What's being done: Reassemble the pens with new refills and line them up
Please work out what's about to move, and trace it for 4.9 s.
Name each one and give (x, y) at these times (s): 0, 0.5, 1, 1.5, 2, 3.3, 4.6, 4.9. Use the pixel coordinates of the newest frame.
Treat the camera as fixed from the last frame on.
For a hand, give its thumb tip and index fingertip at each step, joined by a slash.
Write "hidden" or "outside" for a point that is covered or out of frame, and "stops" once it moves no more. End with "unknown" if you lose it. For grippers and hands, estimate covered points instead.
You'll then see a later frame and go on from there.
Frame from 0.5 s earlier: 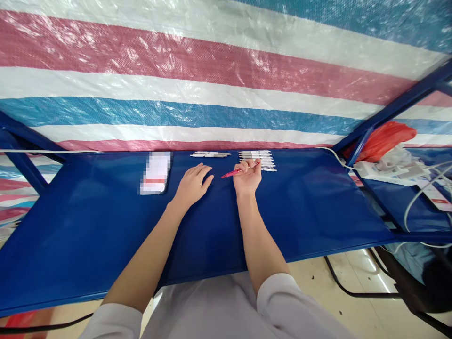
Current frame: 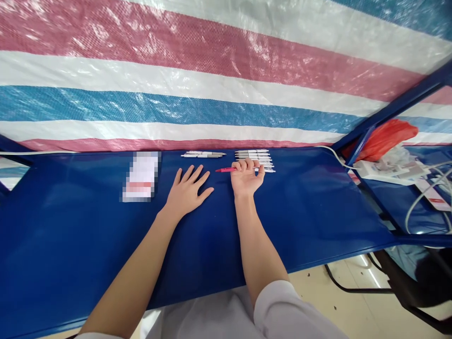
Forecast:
pink pen: (236, 169) (234, 170) (232, 170) (231, 170) (233, 171) (231, 172) (227, 175) (223, 177)
left hand: (212, 189)/(213, 174) (212, 190)/(213, 174) (212, 191)/(213, 175) (212, 191)/(213, 174) (211, 189)/(210, 174) (211, 190)/(210, 174) (211, 183)/(212, 167) (213, 179)/(218, 173)
right hand: (262, 163)/(255, 170) (257, 164)/(255, 171) (258, 164)/(252, 170) (255, 164)/(252, 171) (259, 164)/(253, 171) (255, 166)/(254, 172) (260, 162)/(248, 173) (256, 162)/(245, 173)

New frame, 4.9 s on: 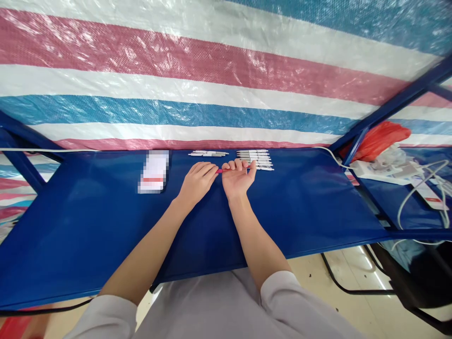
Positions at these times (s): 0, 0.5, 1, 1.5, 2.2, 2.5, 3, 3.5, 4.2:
pink pen: (226, 170) (217, 171) (218, 177) (244, 175) (250, 170) (251, 169) (254, 170) stops
left hand: (217, 173)/(222, 169) (211, 174)/(213, 173) (217, 178)/(218, 176) (214, 187)/(213, 174) (216, 188)/(214, 173) (216, 188)/(214, 173) (217, 188)/(215, 174) (205, 188)/(203, 175) (207, 160)/(210, 156)
right hand: (255, 159)/(245, 168) (224, 173)/(219, 167) (224, 178)/(218, 176) (247, 176)/(241, 174) (248, 171)/(244, 171) (249, 170)/(247, 170) (249, 171)/(241, 171) (215, 181)/(213, 172) (214, 182)/(211, 172)

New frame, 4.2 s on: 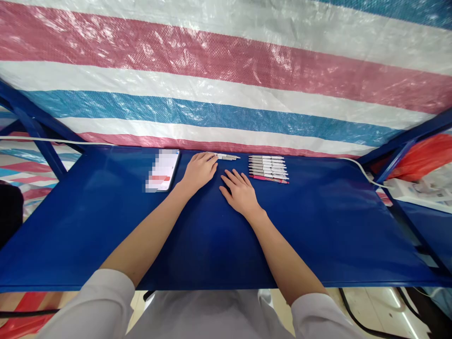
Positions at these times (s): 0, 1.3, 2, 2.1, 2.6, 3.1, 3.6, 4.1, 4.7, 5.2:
white pen barrel with refill: (221, 158) (225, 165) (225, 166) (225, 165) (219, 188) (222, 191) (226, 189) (224, 192) (225, 195) (228, 184)
left hand: (216, 163)/(220, 158) (224, 166)/(226, 164) (224, 165)/(225, 165) (223, 165)/(226, 165) (226, 176)/(228, 175) (228, 190)/(228, 185) (233, 185)/(233, 183) (231, 188)/(231, 188) (231, 189)/(234, 191) (232, 188)/(232, 183)
right hand: (222, 187)/(220, 176) (224, 185)/(222, 177) (227, 182)/(222, 175) (228, 181)/(223, 175) (235, 167)/(234, 163) (232, 167)/(235, 164) (236, 164)/(239, 163) stops

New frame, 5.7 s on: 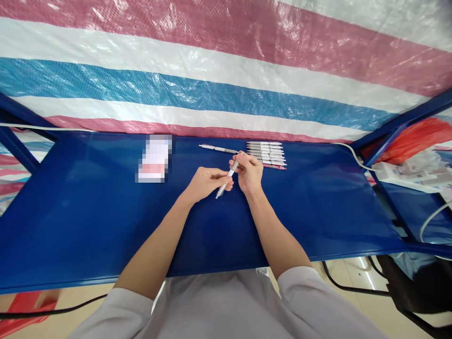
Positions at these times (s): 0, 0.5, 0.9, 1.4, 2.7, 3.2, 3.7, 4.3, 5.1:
white pen barrel with refill: (225, 184) (225, 175) (225, 183) (224, 177) (224, 179) (223, 178) (224, 177) (221, 182) (222, 174)

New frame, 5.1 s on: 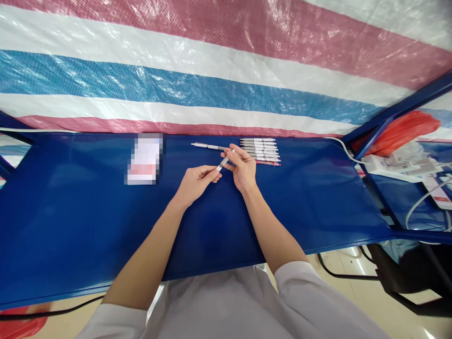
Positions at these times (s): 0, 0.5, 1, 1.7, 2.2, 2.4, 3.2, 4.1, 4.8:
white pen barrel with refill: (216, 171) (216, 171) (217, 171) (215, 182) (213, 184) (213, 184) (210, 179) (211, 179) (208, 167)
grey pen grip section: (225, 160) (225, 159) (225, 158) (229, 157) (234, 152) (244, 143) hidden hidden hidden
left hand: (221, 171)/(221, 170) (223, 172)/(221, 167) (221, 169)/(222, 167) (224, 174)/(226, 173) (221, 176)/(224, 171) (221, 176)/(224, 171) (217, 170)/(217, 164) (218, 171)/(218, 165) (213, 165)/(214, 158)
right hand: (228, 152)/(230, 145) (229, 152)/(231, 146) (229, 152)/(231, 148) (233, 151)/(233, 144) (240, 146)/(241, 138) (250, 139)/(250, 131) (245, 169)/(238, 168) (246, 164)/(236, 163) (229, 148)/(224, 146)

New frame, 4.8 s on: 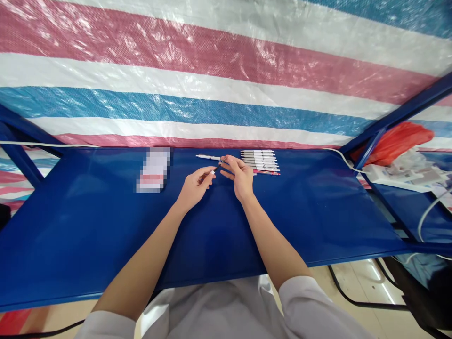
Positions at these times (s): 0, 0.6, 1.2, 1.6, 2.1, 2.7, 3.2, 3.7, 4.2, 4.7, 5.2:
white pen barrel with refill: (210, 175) (216, 175) (216, 176) (215, 176) (213, 176) (208, 172) (205, 170) (200, 171) (210, 166) (216, 170) (214, 172)
left hand: (215, 173)/(216, 167) (219, 176)/(218, 174) (221, 180)/(221, 175) (221, 180)/(214, 176) (218, 180)/(212, 176) (213, 177)/(208, 174) (207, 174)/(205, 168) (191, 175)/(189, 165) (211, 172)/(213, 165) (216, 176)/(218, 171) (213, 177)/(216, 171)
right hand: (229, 157)/(225, 157) (222, 166)/(223, 164) (222, 164)/(224, 161) (219, 168)/(223, 163) (214, 168)/(218, 156) (207, 167)/(210, 153) (203, 162)/(207, 147) (202, 160)/(205, 144) (212, 158)/(216, 143) (222, 162)/(224, 154) (221, 163)/(222, 157)

